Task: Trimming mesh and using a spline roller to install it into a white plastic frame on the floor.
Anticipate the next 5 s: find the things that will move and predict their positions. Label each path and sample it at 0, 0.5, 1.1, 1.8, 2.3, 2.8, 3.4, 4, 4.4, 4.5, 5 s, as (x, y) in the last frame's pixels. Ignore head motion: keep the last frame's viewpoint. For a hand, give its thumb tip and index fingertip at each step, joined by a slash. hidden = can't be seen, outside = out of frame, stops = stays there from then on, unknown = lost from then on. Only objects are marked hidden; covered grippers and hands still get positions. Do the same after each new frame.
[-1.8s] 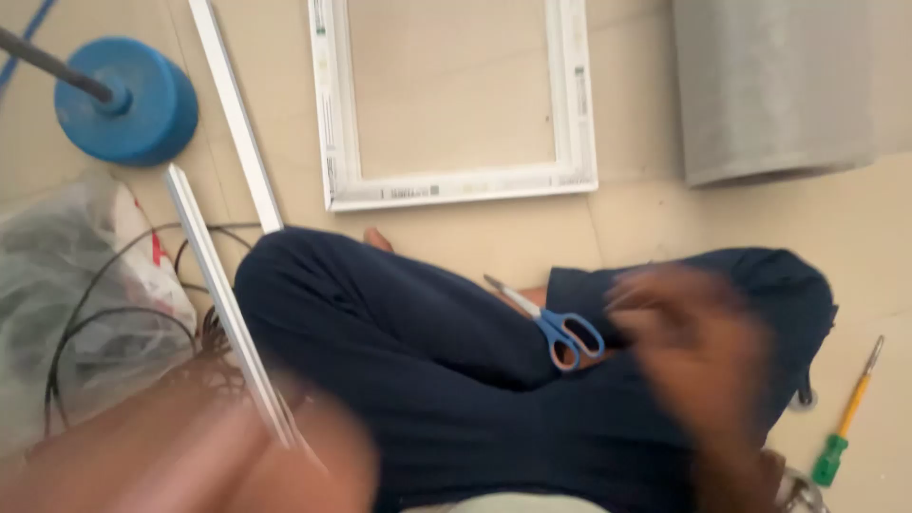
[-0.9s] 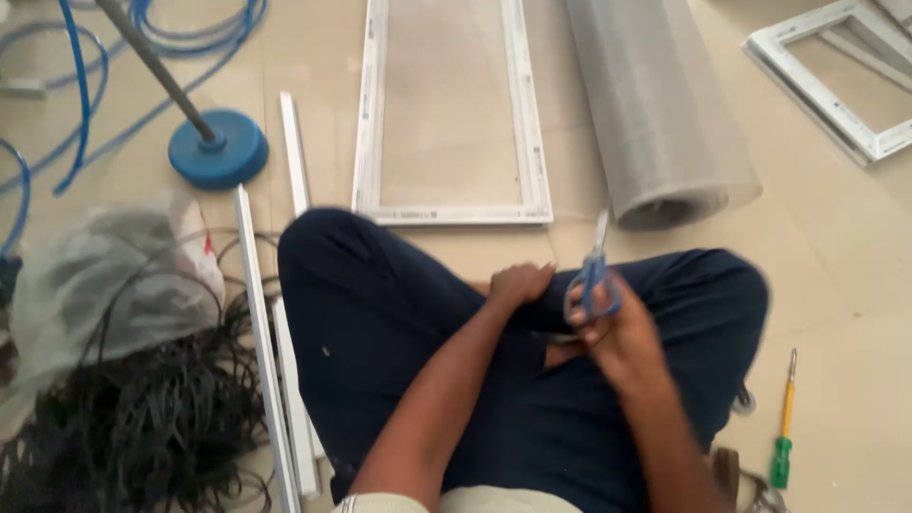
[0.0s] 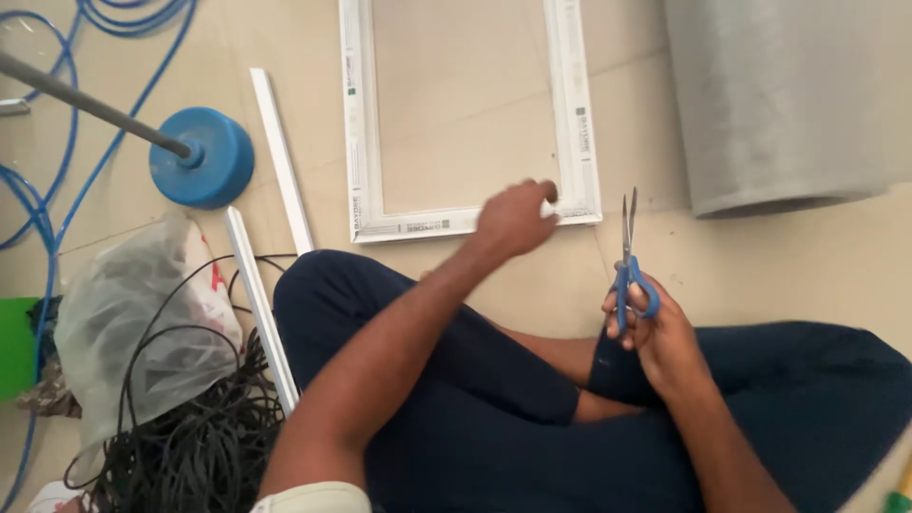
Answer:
blue-handled scissors: (628, 268) (623, 233) (595, 251) (603, 255) (605, 246) stops
translucent mesh sheet: (465, 107) (491, 112) (491, 129) (470, 130) (475, 133) (470, 136) (470, 137) (468, 134) (468, 130) (467, 128) (473, 106)
left hand: (555, 221)/(551, 202) (383, 100)/(351, 93) (384, 121)/(370, 124) (367, 105)/(353, 110) (368, 103)/(355, 107) (368, 102)/(354, 105) (368, 103)/(355, 105) (368, 105)/(355, 109) (369, 106)/(355, 111) (368, 105)/(353, 111) (572, 164)/(562, 158)
right hand: (638, 287)/(620, 275) (626, 266)/(624, 245) (598, 290)/(600, 259) (605, 282)/(600, 271) (603, 272)/(603, 259) (606, 274)/(609, 254) (604, 273)/(611, 252) (599, 271)/(607, 250) stops

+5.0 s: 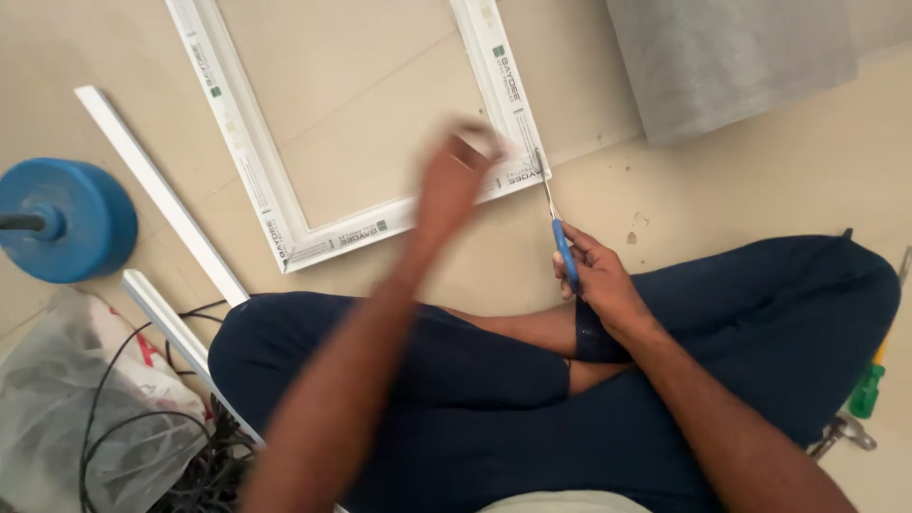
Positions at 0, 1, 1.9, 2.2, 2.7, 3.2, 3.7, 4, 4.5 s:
blue-handled scissors: (557, 225) (568, 222) (569, 216) (569, 212) (569, 207) (569, 213) (565, 209) (562, 190) (559, 183)
translucent mesh sheet: (359, 107) (380, 110) (380, 112) stops
left hand: (496, 144)/(484, 136) (545, 165)/(547, 180) (543, 166)/(547, 179) (544, 164)/(546, 180) (543, 164)/(545, 180) (541, 167)/(543, 184) (539, 173)/(543, 175) (539, 172)/(539, 187) (538, 174)/(536, 188)
right hand: (556, 257)/(555, 225) (570, 256)/(566, 223) (574, 245)/(561, 223) (572, 241)/(560, 214) (566, 238)/(557, 207) (565, 245)/(558, 208) (566, 239)/(554, 214) (563, 218)/(551, 195) (559, 214)/(547, 187)

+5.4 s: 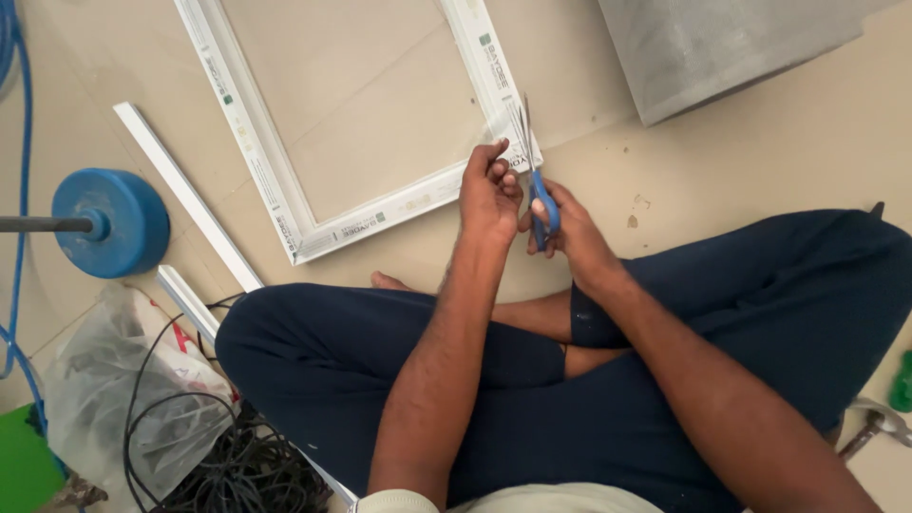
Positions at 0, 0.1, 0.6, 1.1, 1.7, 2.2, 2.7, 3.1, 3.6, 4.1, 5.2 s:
blue-handled scissors: (536, 175) (532, 172) (521, 123) (523, 115) (537, 119) (516, 94) (503, 67) (505, 61) (503, 68) (479, 20) (472, 10)
translucent mesh sheet: (359, 103) (357, 100) (348, 84) (353, 80) (357, 56) (326, 61) (337, 78) (338, 77) (326, 72) (318, 68) (318, 68)
left hand: (494, 145)/(505, 143) (495, 146)/(507, 142) (499, 146)/(510, 147) (497, 151)/(509, 151) (537, 143)/(520, 143) (510, 127)/(488, 128) (505, 129)/(487, 142) (479, 140)/(475, 141) (449, 133)/(444, 138) (449, 140)/(446, 145) (500, 103)/(475, 82)
right hand: (536, 202)/(527, 183) (534, 198)/(522, 180) (524, 146)/(534, 117) (524, 145)/(517, 123) (546, 141)/(534, 120) (515, 123)/(528, 93) (498, 92)/(501, 77) (503, 89)/(504, 74) (499, 102)/(506, 75) (476, 46)/(477, 37) (473, 32)/(471, 31)

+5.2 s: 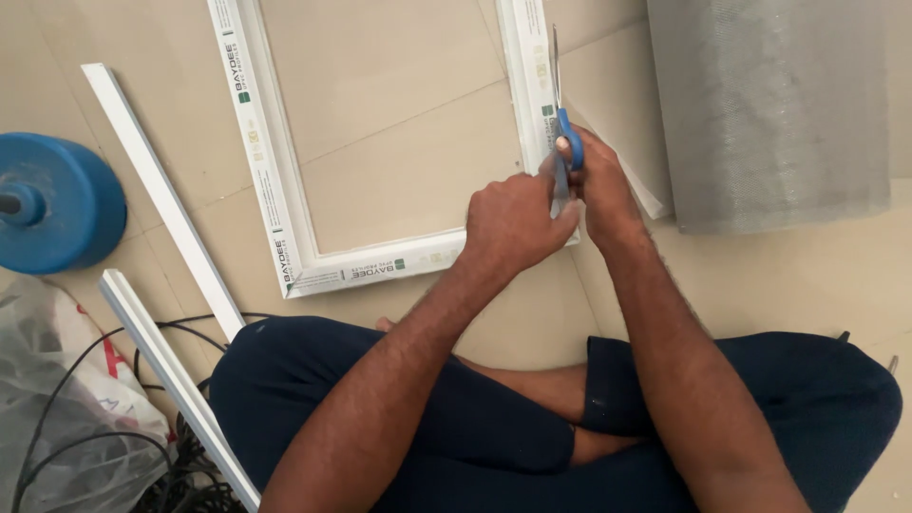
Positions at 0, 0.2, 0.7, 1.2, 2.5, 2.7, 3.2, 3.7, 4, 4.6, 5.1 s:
blue-handled scissors: (561, 114) (562, 112) (556, 108) (557, 99) (544, 72) (542, 77) (538, 29) (538, 30) outside outside outside
translucent mesh sheet: (396, 121) (397, 121) (396, 126) (395, 133) (385, 128) (382, 124) (378, 111) (380, 105) (379, 98) (376, 95) (374, 89)
left hand: (579, 208)/(548, 177) (581, 209)/(547, 191) (559, 209)/(548, 207) (524, 210)/(519, 207) (489, 210)/(479, 210) (476, 207)/(466, 206) (473, 209)/(466, 209) (458, 208)/(449, 209) (460, 210)/(452, 212) (453, 212)/(446, 212) (449, 218)/(444, 219)
right hand: (563, 137)/(548, 127) (563, 137)/(549, 122) (557, 134)/(548, 118) (559, 123)/(545, 108) (541, 95)/(539, 79) (536, 109)/(541, 82) (540, 44)/(528, 52) (535, 54)/(539, 37) (537, 9)/(527, 22) (522, 4)/outside outside

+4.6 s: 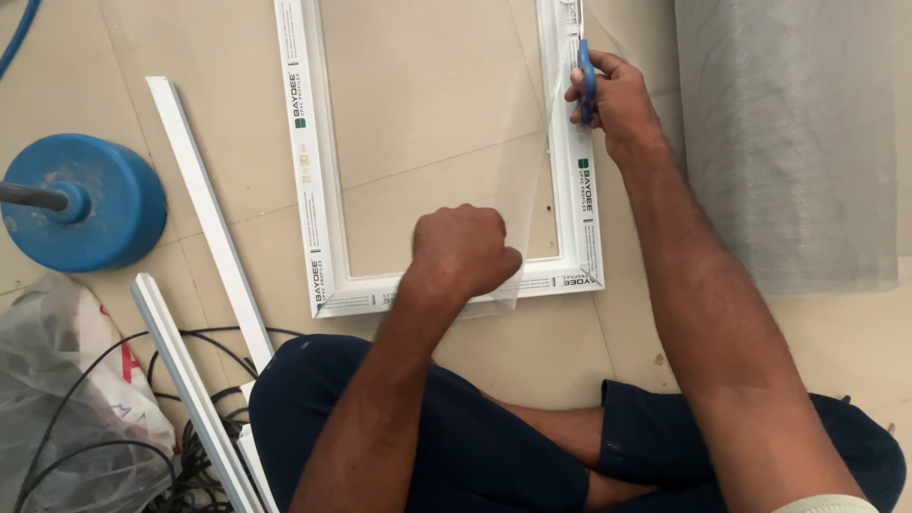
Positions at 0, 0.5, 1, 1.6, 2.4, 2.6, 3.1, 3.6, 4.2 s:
blue-handled scissors: (584, 51) (583, 22) (577, 21) (579, 3) (593, 3) (601, 142) (588, 440) (551, 418) (551, 418)
grey mesh roll: (787, 145) (787, 145) (787, 145) (787, 145) (787, 145) (787, 145) (787, 145) (787, 145) (878, 319)
translucent mesh sheet: (437, 140) (436, 134) (428, 132) (429, 122) (427, 131) (433, 141) (416, 195) (430, 235) (440, 254)
left hand: (499, 257)/(490, 255) (495, 262)/(488, 261) (472, 250)/(461, 256) (474, 266)/(466, 267) (475, 271)/(463, 272) (483, 273)/(469, 274) (505, 341)/(502, 321) (567, 367)/(561, 356) (498, 339)/(503, 325)
right hand: (574, 70)/(572, 59) (583, 13)/(568, 34) (571, 19)/(565, 17) outside/(566, 3) outside/(581, 14) (602, 175)/(600, 155) (619, 473)/(606, 444) (633, 392)/(718, 366) (742, 307)/(814, 327)

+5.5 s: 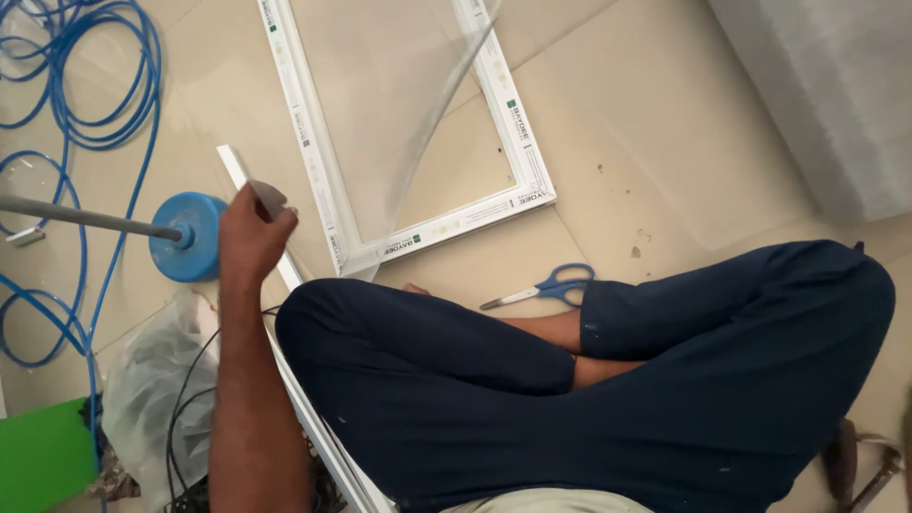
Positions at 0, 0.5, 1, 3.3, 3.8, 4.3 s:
translucent mesh sheet: (363, 125) (385, 124) (379, 88) (363, 128) (367, 139) (385, 192)
left hand: (293, 211)/(276, 201) (325, 225)/(307, 220) (330, 218)/(313, 210) (319, 240)/(292, 219) (259, 236)/(229, 226) (256, 310)/(209, 288)

